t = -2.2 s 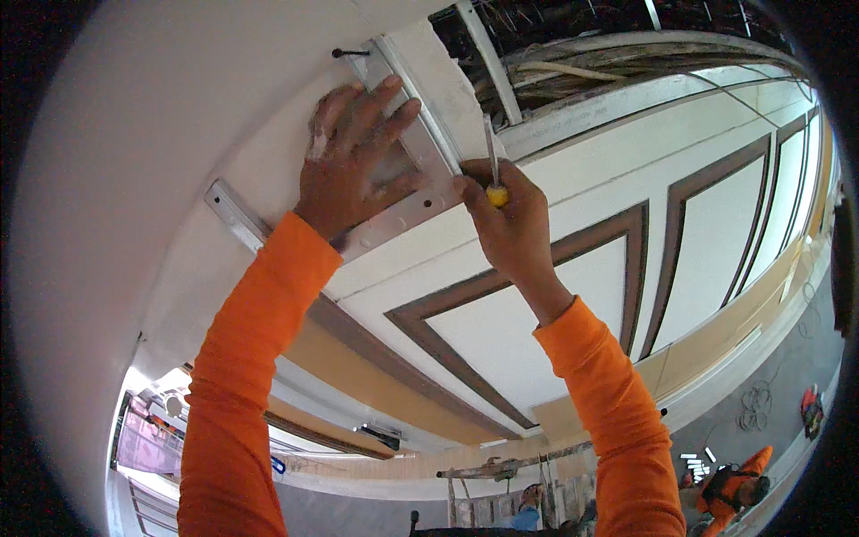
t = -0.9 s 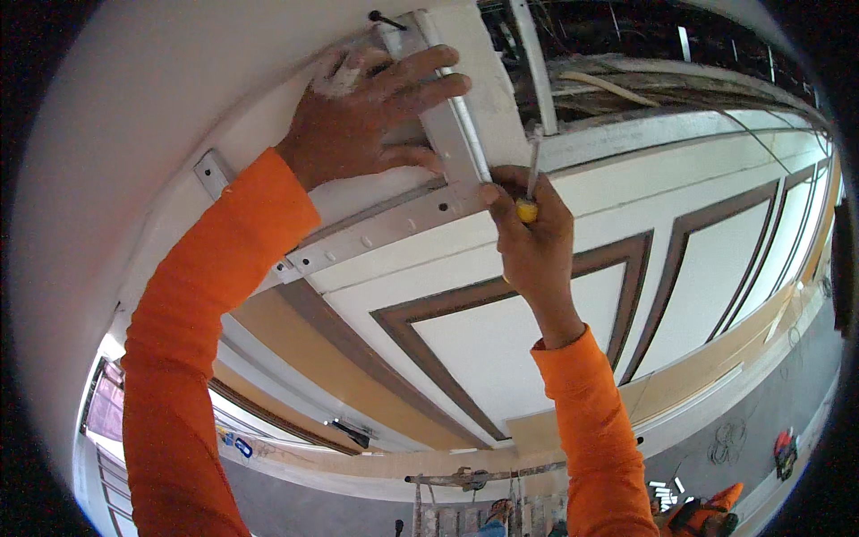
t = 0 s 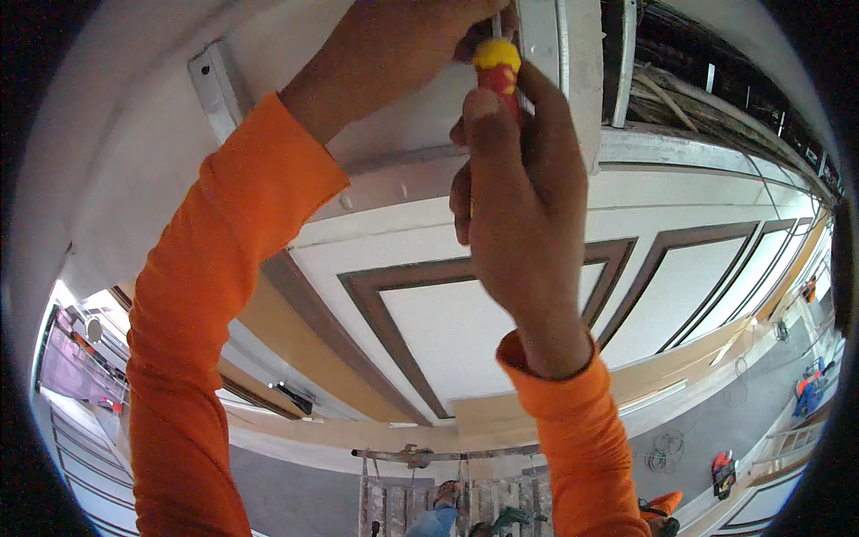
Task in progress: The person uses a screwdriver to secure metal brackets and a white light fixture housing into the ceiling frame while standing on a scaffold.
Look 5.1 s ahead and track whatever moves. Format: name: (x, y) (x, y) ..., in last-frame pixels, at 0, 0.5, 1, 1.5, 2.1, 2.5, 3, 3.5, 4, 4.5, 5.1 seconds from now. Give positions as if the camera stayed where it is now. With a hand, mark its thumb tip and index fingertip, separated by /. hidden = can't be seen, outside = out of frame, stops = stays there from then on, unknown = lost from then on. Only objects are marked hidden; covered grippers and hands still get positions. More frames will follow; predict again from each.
red and yellow screwdriver: (497, 74) (486, 67) (463, 61) (467, 29) (474, 89) (478, 65) (421, 144) (481, 127) (507, 197) (504, 223) (500, 250)
removable metal screwdriver shaft: (497, 19) (489, 15) (475, 3) outside (484, 13) (480, 9) (462, 11) (462, 8) (468, 52) (474, 112) (487, 173)
left hand: outside/(484, 38) outside/(476, 21) outside/(459, 22) outside/(457, 4) (482, 6)/(455, 48) outside/(465, 21) outside/(460, 33) outside/(454, 38) (463, 77)/(460, 111) (475, 122)/(482, 164) (491, 140)/(489, 176)
right hand: (488, 92)/(494, 61) (471, 95)/(521, 45) (436, 98)/(474, 54) (439, 72)/(505, 26) (447, 133)/(502, 79) (460, 91)/(500, 47) (422, 179)/(447, 130) (472, 151)/(481, 121) (496, 202)/(489, 163) (523, 239)/(488, 181) (523, 249)/(474, 209)

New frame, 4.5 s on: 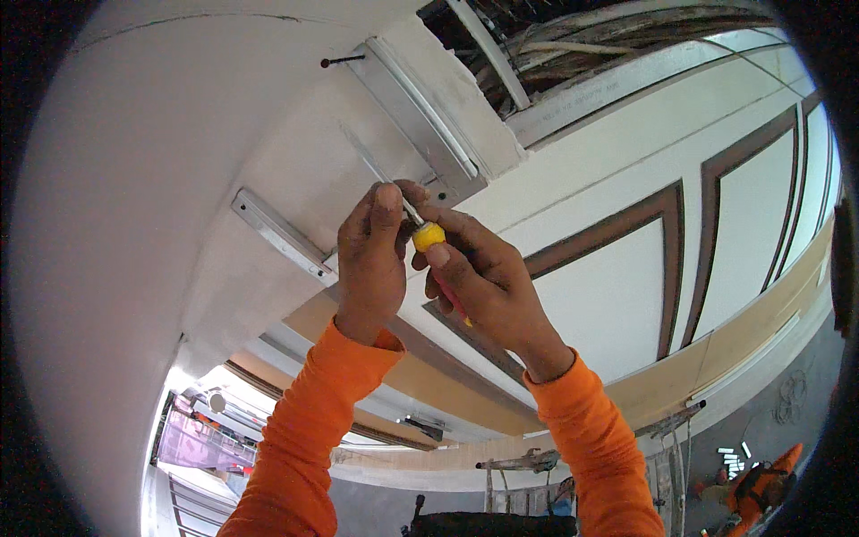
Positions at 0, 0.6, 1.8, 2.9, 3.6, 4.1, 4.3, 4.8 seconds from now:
red and yellow screwdriver: (431, 242) (434, 260) (498, 180) (371, 136) (360, 114) (471, 188) (492, 174) (497, 164)
removable metal screwdriver shaft: (383, 181) (404, 215) (484, 128) (354, 101) (350, 90) (473, 113) (494, 111) (483, 106)
left hand: (384, 188)/(419, 203) (389, 198)/(416, 213) (421, 165)/(445, 101) (367, 149)/(364, 109) (372, 143)/(358, 97) (409, 161)/(407, 110) (432, 152)/(451, 96) (440, 153)/(457, 117)
right hand: (437, 249)/(419, 216) (437, 256)/(417, 238) (465, 172)/(484, 150) (358, 148)/(370, 121) (355, 135)/(362, 117) (429, 189)/(462, 155) (442, 183)/(487, 144) (455, 170)/(487, 141)

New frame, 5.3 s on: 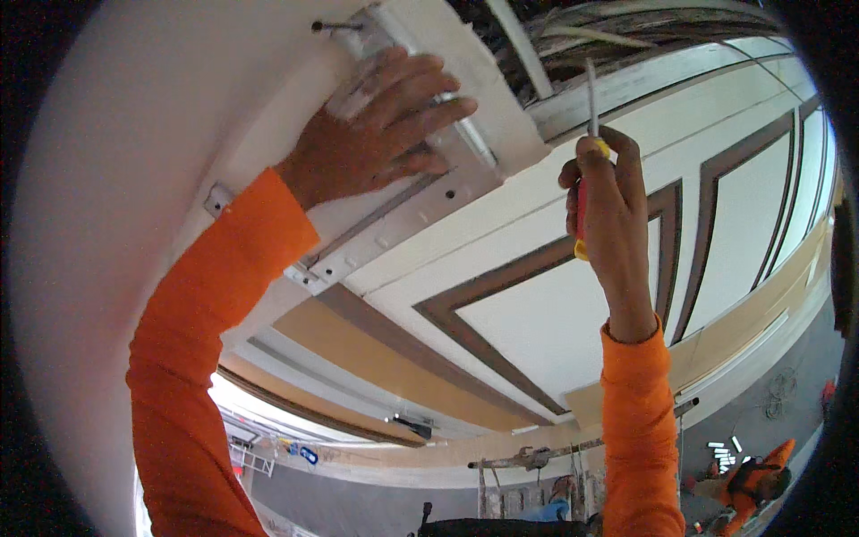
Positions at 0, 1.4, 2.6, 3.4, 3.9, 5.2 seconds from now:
red and yellow screwdriver: (591, 164) (569, 55) (600, 429) (617, 492) (622, 516) (621, 533)
removable metal screwdriver shaft: (593, 98) (668, 46) hidden hidden (647, 501) (645, 525)
left hand: (435, 167)/(466, 107) (417, 142)/(454, 118) (425, 138)/(449, 118) (461, 199)/(449, 117) (450, 188)/(460, 107) (404, 154)/(437, 109)
right hand: (576, 143)/(577, 146) (594, 31)/(598, 34) (607, 416)/(607, 413) (615, 527)/(615, 530) (635, 502)/(634, 506) (636, 524)/(637, 526)

